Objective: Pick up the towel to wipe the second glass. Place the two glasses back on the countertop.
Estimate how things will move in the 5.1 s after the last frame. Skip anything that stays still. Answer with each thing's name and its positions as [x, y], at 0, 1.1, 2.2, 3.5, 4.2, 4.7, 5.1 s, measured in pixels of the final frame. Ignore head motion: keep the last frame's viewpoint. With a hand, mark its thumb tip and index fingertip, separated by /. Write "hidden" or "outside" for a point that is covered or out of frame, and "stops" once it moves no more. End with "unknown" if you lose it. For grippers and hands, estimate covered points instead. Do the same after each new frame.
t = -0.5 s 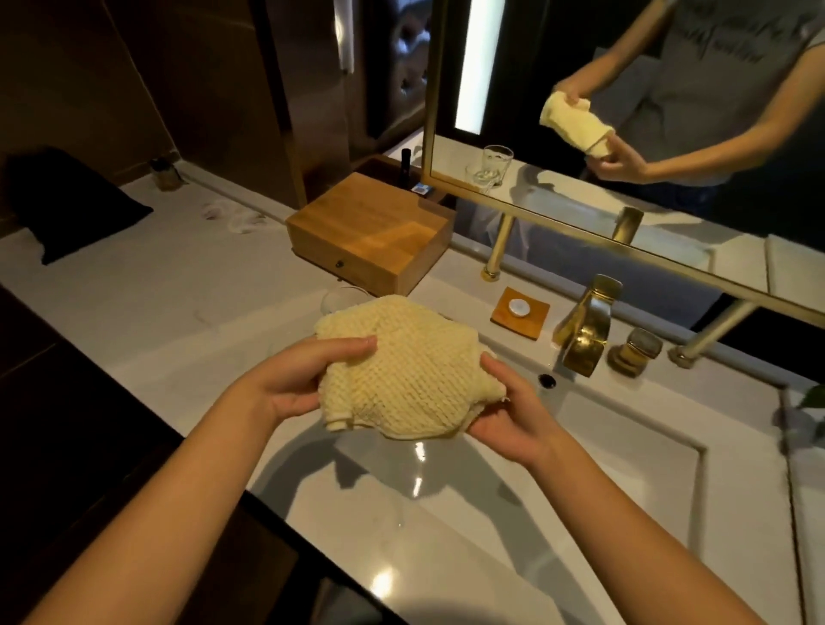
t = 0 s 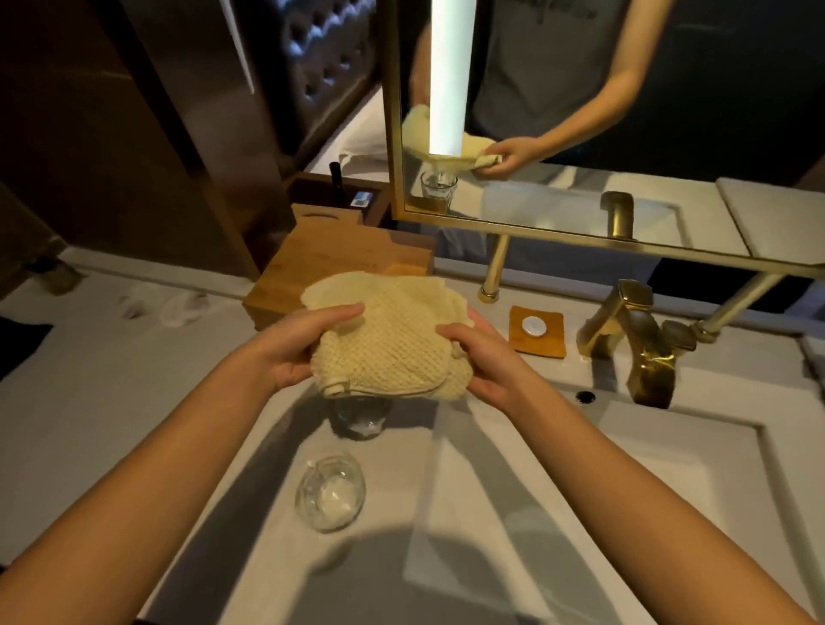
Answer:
pale yellow towel: [389, 338] [361, 276] stops
clear drinking glass: [331, 492] [331, 492] [329, 486] [101, 377] [34, 302] [89, 280] [124, 286]
clear drinking glass: [362, 412] [362, 412] [360, 409] [181, 330] [151, 291] [145, 280] [143, 287]
left hand: [368, 313]/[370, 306] [321, 246]/[305, 220] [365, 522]/[308, 455] [51, 353]/[111, 356] outside/[56, 294] [83, 270]/[80, 245] [122, 291]/[125, 254]
right hand: [433, 333]/[427, 300] [399, 275]/[416, 244] [344, 440]/[371, 383] [180, 320]/[212, 319] [154, 279]/[179, 289] [156, 293]/[170, 255] [157, 309]/[153, 257]

